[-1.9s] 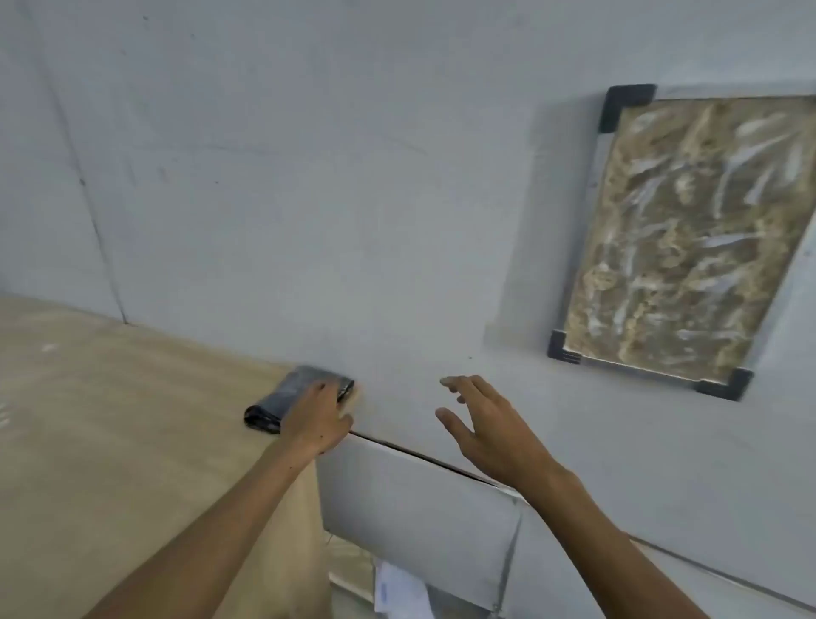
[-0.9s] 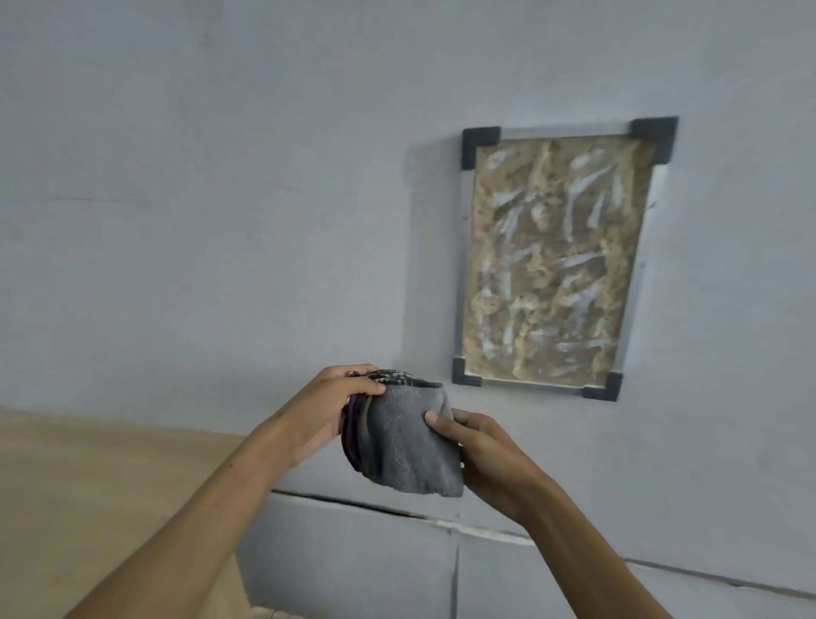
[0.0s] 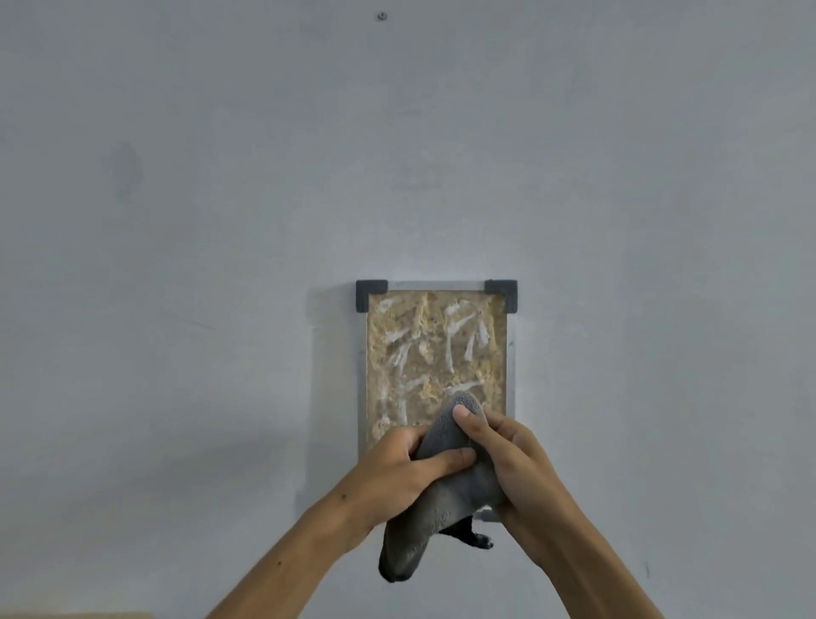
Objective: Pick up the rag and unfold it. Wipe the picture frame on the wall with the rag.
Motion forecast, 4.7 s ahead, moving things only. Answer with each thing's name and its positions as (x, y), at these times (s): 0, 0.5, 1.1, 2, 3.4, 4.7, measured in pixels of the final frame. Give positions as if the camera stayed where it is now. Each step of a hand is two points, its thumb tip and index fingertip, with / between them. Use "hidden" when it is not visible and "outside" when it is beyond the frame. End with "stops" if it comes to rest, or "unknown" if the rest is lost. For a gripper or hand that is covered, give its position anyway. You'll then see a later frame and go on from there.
dark grey rag with purple underside: (444, 489) (449, 450) (461, 463) (496, 449) (518, 414) (490, 450)
left hand: (474, 443)/(476, 444) (469, 389)/(465, 393) (474, 373)/(457, 358) (499, 425)/(510, 427) (417, 299)/(422, 269) (413, 298)/(421, 270)
right hand: (458, 408)/(440, 428) (461, 379)/(467, 383) (486, 383)/(483, 390) (518, 345)/(502, 347) (464, 292)/(459, 287) (460, 308)/(465, 311)

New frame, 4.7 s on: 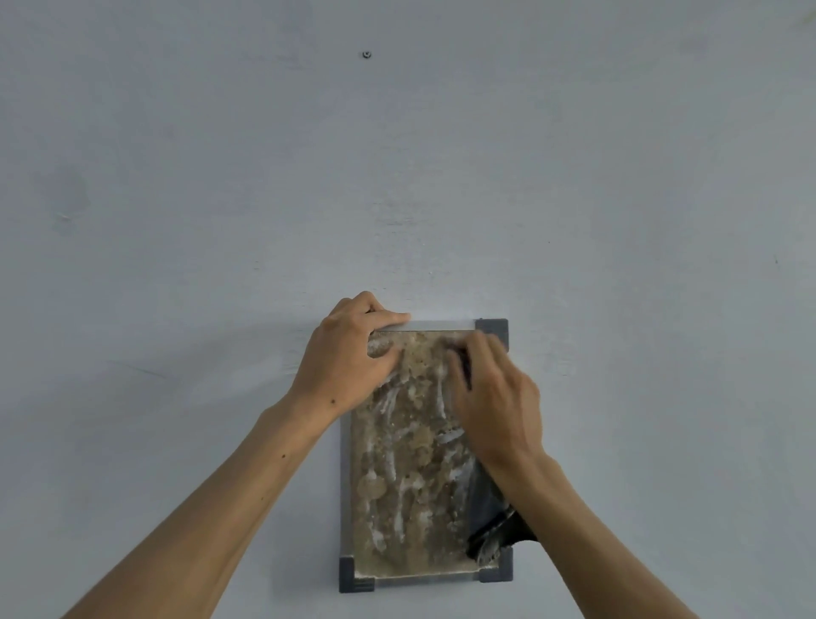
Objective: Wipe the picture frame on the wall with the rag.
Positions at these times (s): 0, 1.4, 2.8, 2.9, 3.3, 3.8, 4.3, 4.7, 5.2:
dark grey rag with purple underside: (492, 508) (547, 506) (553, 516) (563, 506) (559, 519) (546, 500) (535, 498) (526, 507) (507, 552)
right hand: (452, 350)/(456, 353) (479, 380)/(470, 373) (483, 399)/(477, 393) (483, 385)/(479, 379) (485, 404)/(481, 397) (475, 366)/(479, 363) (462, 350)/(468, 350) (464, 361)/(467, 361) (445, 412)/(450, 410)

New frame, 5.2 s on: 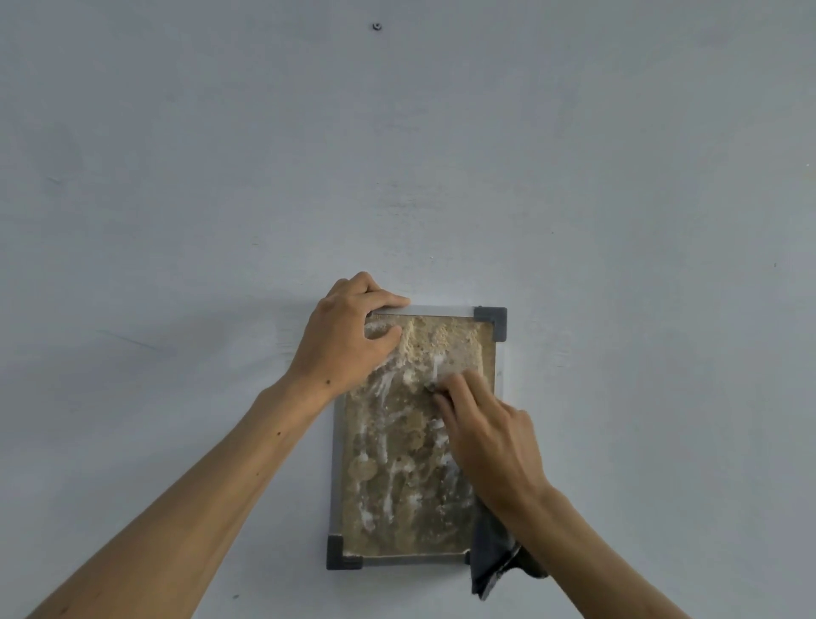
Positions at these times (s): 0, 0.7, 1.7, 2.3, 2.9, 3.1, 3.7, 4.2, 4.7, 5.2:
dark grey rag with purple underside: (495, 536) (465, 525) (470, 518) (500, 514) (504, 516) (497, 534) (499, 558) (510, 511) (524, 500) (508, 507)
right hand: (439, 397)/(445, 395) (424, 366)/(429, 371) (432, 358)/(440, 366) (442, 364)/(450, 370) (465, 359)/(475, 369) (451, 387)/(461, 393) (456, 404)/(466, 412) (487, 347)/(493, 354) (489, 360)/(494, 361) (449, 362)/(452, 365)

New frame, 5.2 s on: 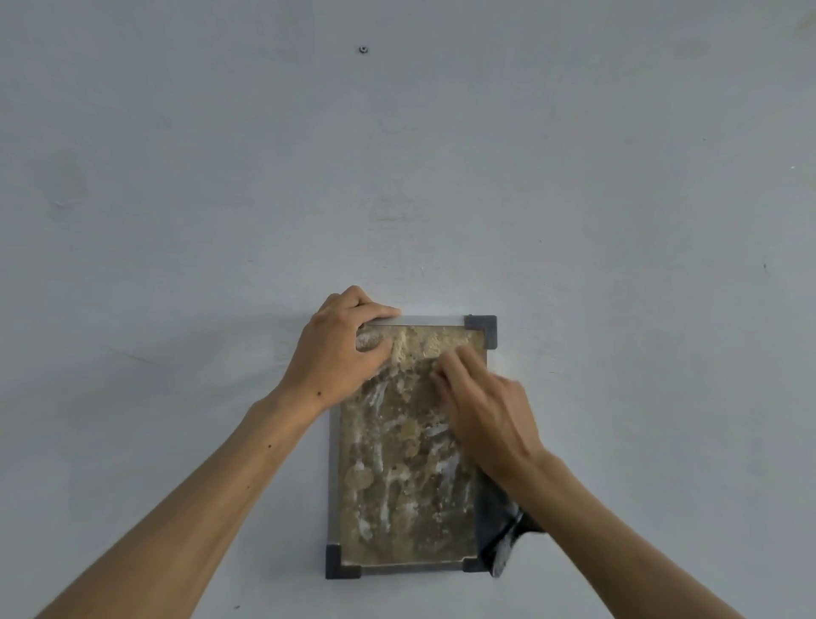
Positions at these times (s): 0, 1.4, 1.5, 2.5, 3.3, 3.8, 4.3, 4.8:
dark grey rag with purple underside: (500, 513) (470, 484) (463, 495) (462, 527) (322, 485) (312, 464) (333, 469) (326, 457)
left hand: (390, 335)/(399, 307) (359, 332)/(372, 311) (360, 332)/(372, 311) (366, 338)/(372, 312) (356, 362)/(364, 358) (357, 348)/(358, 331) (364, 353)/(367, 345) (359, 335)/(360, 325)
right hand: (441, 371)/(444, 373) (412, 348)/(418, 350) (410, 364)/(413, 362) (390, 402)/(390, 397) (396, 336)/(364, 348) (452, 328)/(446, 307) (459, 334)/(446, 317) (460, 328)/(445, 318)

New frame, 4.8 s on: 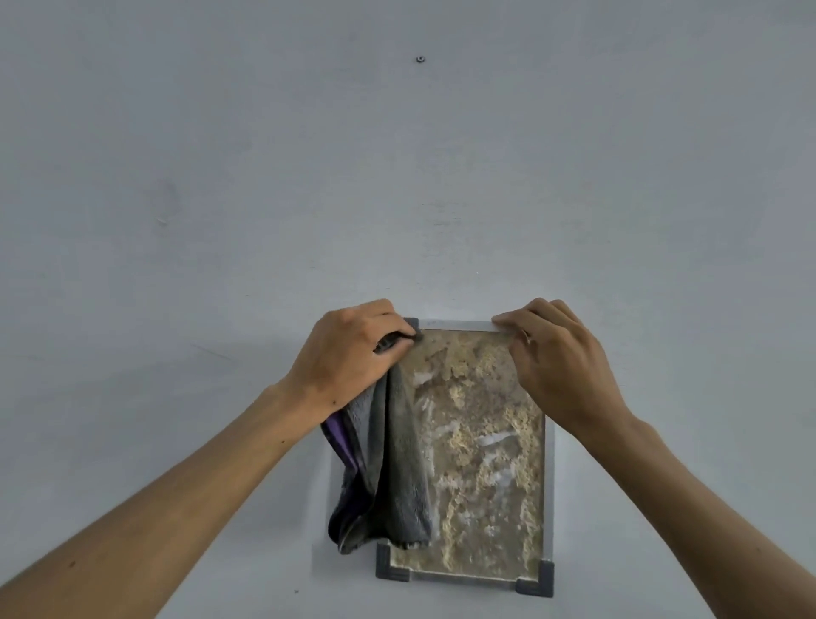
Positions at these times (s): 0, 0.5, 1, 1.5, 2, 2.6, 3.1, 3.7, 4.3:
dark grey rag with purple underside: (379, 457) (396, 455) (399, 449) (393, 476) (393, 490) (422, 507) (409, 505) (413, 472) (400, 499)
left hand: (412, 339)/(414, 329) (431, 347)/(430, 336) (426, 334)/(427, 323) (428, 369)/(419, 361) (403, 364)/(398, 356) (413, 377)/(406, 374) (433, 386)/(431, 376) (440, 363)/(440, 347) (422, 383)/(420, 373)
right hand: (517, 334)/(501, 323) (523, 324)/(493, 319) (523, 326)/(494, 319) (521, 326)/(494, 319) (525, 325)/(512, 318) (540, 322)/(515, 320) stops

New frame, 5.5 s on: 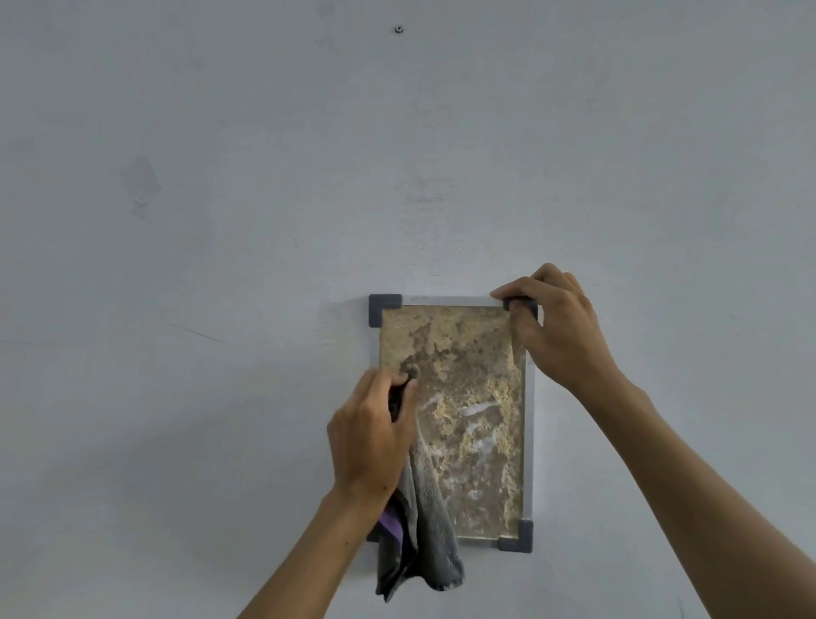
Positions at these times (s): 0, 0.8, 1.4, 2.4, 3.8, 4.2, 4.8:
dark grey rag with purple underside: (418, 510) (384, 492) (368, 504) (385, 496) (399, 526) (447, 520) (464, 511)
left hand: (411, 380)/(403, 385) (436, 388)/(432, 386) (399, 398)/(398, 391) (381, 380)/(375, 377) (388, 404)/(383, 417) (417, 398)/(416, 409) (422, 388)/(422, 394)

